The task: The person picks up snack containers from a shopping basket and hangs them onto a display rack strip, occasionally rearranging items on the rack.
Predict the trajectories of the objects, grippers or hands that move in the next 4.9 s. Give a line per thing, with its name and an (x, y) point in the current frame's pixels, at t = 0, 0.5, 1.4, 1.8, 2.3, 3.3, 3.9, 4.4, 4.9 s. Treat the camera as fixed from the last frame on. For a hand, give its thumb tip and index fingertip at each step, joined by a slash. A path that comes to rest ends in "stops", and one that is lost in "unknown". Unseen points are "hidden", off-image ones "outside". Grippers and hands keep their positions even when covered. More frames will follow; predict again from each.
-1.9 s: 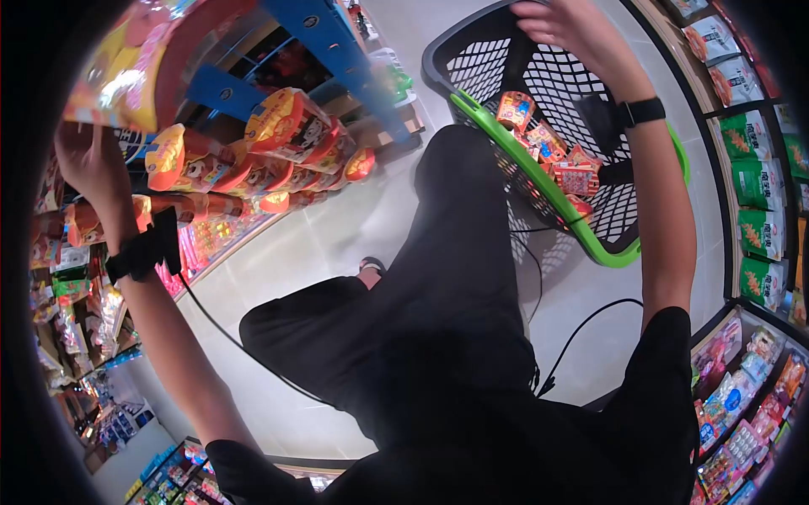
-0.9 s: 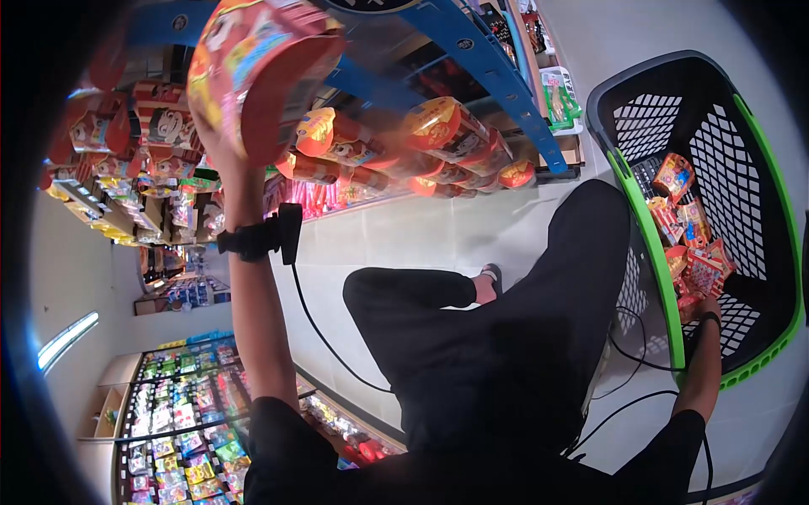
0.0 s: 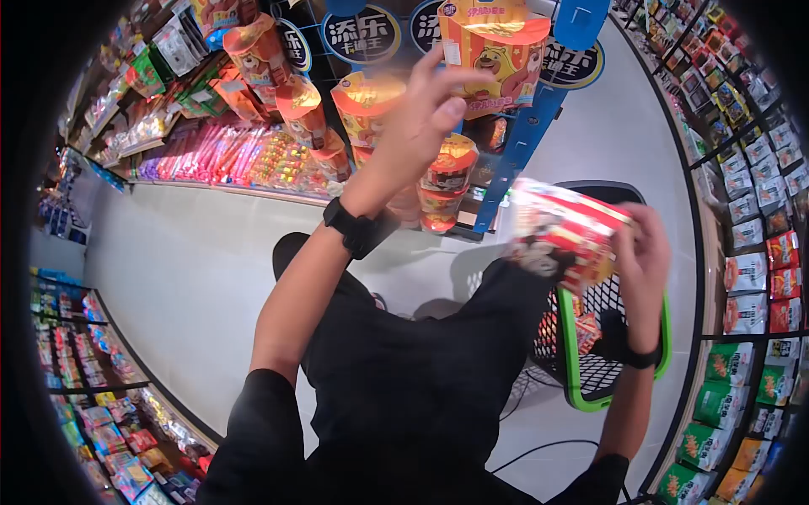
red-striped cartoon snack cup: (565, 235) (443, 170) (444, 123) (440, 110) (448, 109) (460, 125) (453, 136) stops
yellow bear snack cup: (493, 57) (508, 36) stops
left hand: (469, 105)/(484, 64) (436, 122)/(468, 119) (423, 92)/(457, 68) (414, 80)/(420, 62) (425, 69)/(430, 67) (431, 108)/(425, 106) (436, 193)/(412, 157) (417, 240)/(410, 226) (457, 207)/(436, 175)
right hand: (618, 222)/(619, 213) (454, 121)/(471, 116) (474, 111)/(493, 79) (466, 85)/(481, 67) (480, 77)/(487, 68) (500, 127)/(508, 118) (610, 295)/(606, 297) (575, 346)/(576, 344) (605, 326)/(604, 326)

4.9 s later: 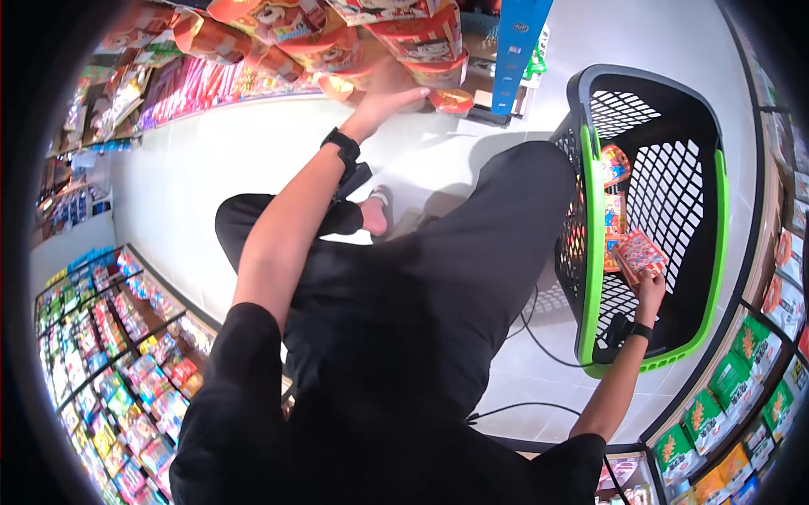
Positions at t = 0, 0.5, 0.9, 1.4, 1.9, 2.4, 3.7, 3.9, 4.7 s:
red-striped cartoon snack cup: (638, 256) (673, 308) (613, 283) (576, 293) (471, 260) (404, 265) (365, 191) (366, 183) (364, 203)
left hand: (434, 89)/(408, 48) (400, 62)/(417, 59) (407, 62)/(430, 68) (453, 157)/(461, 141) (392, 140)/(405, 146) (371, 148)/(381, 159) (365, 158)/(382, 159) (360, 160)/(380, 164) (382, 182)/(391, 157)
right hand: (645, 269)/(644, 266) (678, 355)/(680, 345) (650, 346)/(633, 352) (620, 352)/(608, 349) (534, 277)/(538, 260) (465, 299)/(466, 243) (358, 196)/(407, 155) (362, 190)/(409, 145) (368, 165)/(437, 130)

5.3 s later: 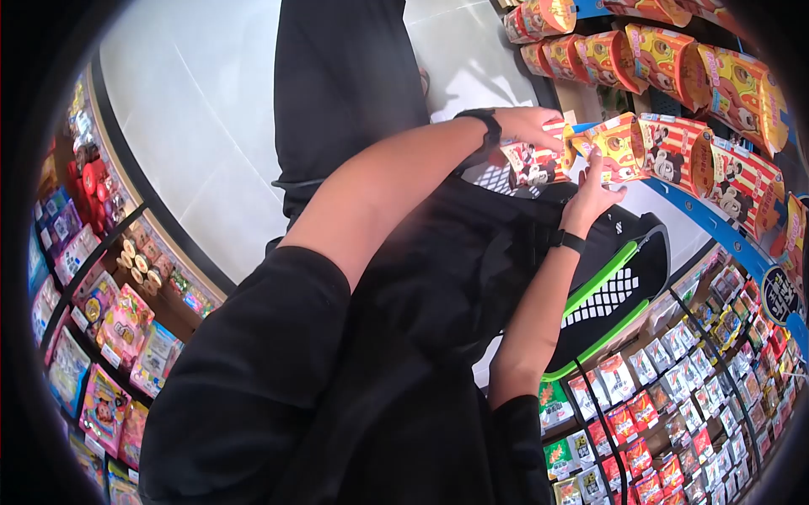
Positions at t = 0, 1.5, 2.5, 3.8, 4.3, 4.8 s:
red-striped cartoon snack cup: (537, 154) (520, 168) (527, 157) (514, 153) (537, 111) (565, 99)
left hand: (560, 150)/(561, 135) (561, 149)/(561, 136) (564, 137)/(568, 122) (565, 127)/(562, 130) (526, 104)/(519, 104) (529, 115)/(522, 117)
right hand: (596, 152)/(625, 184) (602, 166)/(583, 160) (582, 164)/(568, 163) (573, 159)/(554, 156) (556, 165)/(556, 165) (658, 247)/(655, 233)

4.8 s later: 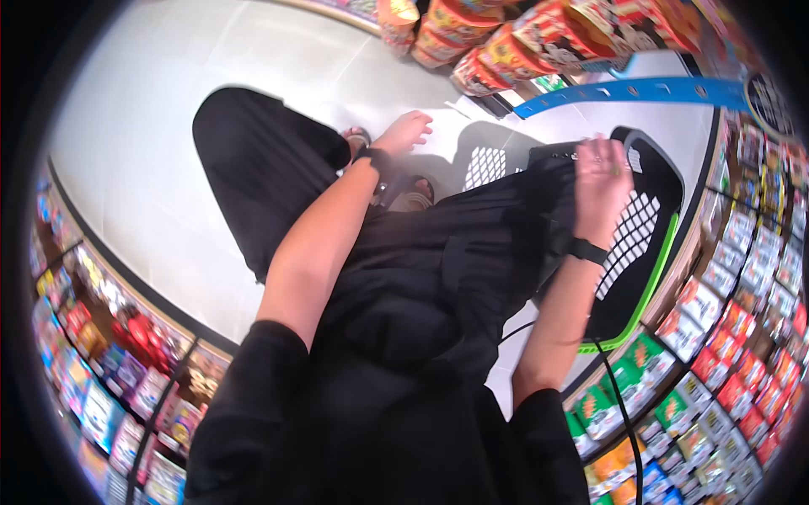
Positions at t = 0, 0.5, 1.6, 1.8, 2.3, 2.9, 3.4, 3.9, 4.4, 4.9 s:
yellow bear snack cup: hidden hidden (582, 266) (582, 266) (582, 266) (527, 241) (696, 271) (691, 237) hidden hidden
left hand: (430, 117)/(432, 121) (452, 160)/(465, 163) (436, 166)/(430, 167) (444, 163)/(434, 167) (438, 158)/(437, 160) (524, 118)/(521, 118) (639, 215)/(651, 198) (631, 271)/(669, 159) unknown
right hand: (620, 153)/(614, 141) (589, 262)/(600, 259) (605, 246)/(595, 235) (632, 251)/(625, 240) (637, 220)/(628, 214) (527, 238)/(517, 233) (658, 298)/(667, 288) (660, 257)/(699, 226) (796, 253)/(790, 195) unknown

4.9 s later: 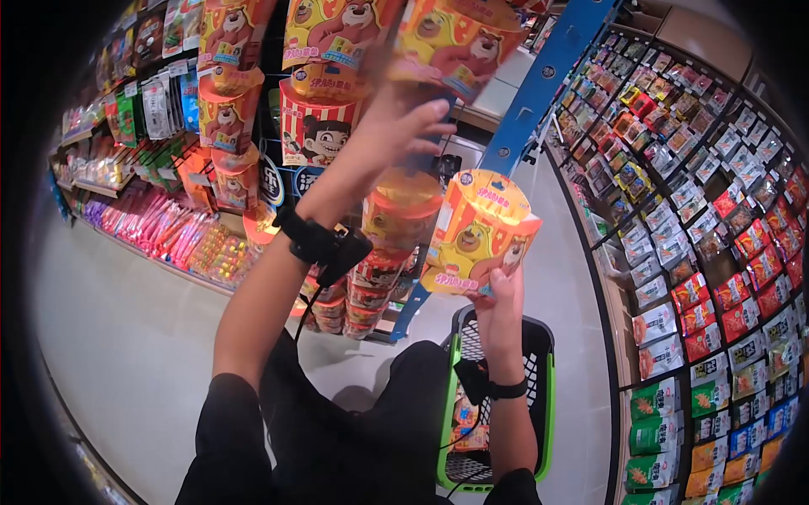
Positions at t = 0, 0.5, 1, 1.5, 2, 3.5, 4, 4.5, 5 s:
yellow bear snack cup: (478, 236) (452, 206) (447, 230) (454, 137) (440, 132) (436, 130) (440, 155) (432, 146) (432, 146)
yellow bear snack cup: (458, 44) (484, 55) (468, 44) (468, 32) (475, 39) (491, 47) (488, 59) (491, 50) (467, 36)
left hand: (442, 104)/(429, 83) (453, 91)/(425, 59) (495, 60)/(452, 53) (494, 15)/(460, 39) (528, 0)/(499, 35) (482, 18)/(415, 53) (469, 68)/(413, 59) (412, 74)/(379, 20) unknown
right hand: (497, 269)/(497, 241) (477, 235)/(472, 217) (442, 262)/(459, 228) (454, 156)/(460, 142) (445, 153)/(450, 145) (452, 166)/(455, 160) (457, 179)/(457, 169) (570, 248)/(562, 234) unknown

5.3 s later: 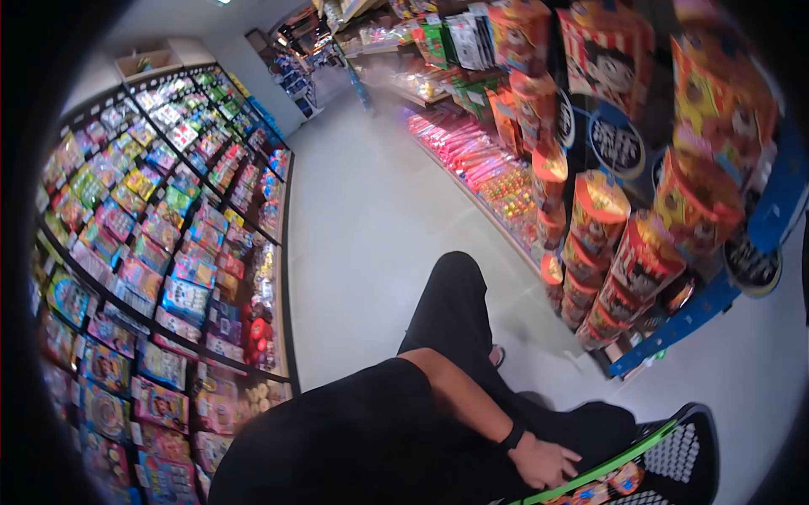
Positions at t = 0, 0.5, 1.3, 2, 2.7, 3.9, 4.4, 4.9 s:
left hand: (537, 488)/(551, 489) (531, 492)/(551, 495) (527, 493)/(545, 499) (532, 487)/(557, 493) (563, 475)/(587, 471) unknown
right hand: (578, 459)/(583, 462) (552, 468)/(554, 471) (552, 470)/(552, 472) (554, 487)/(553, 491) outside unknown

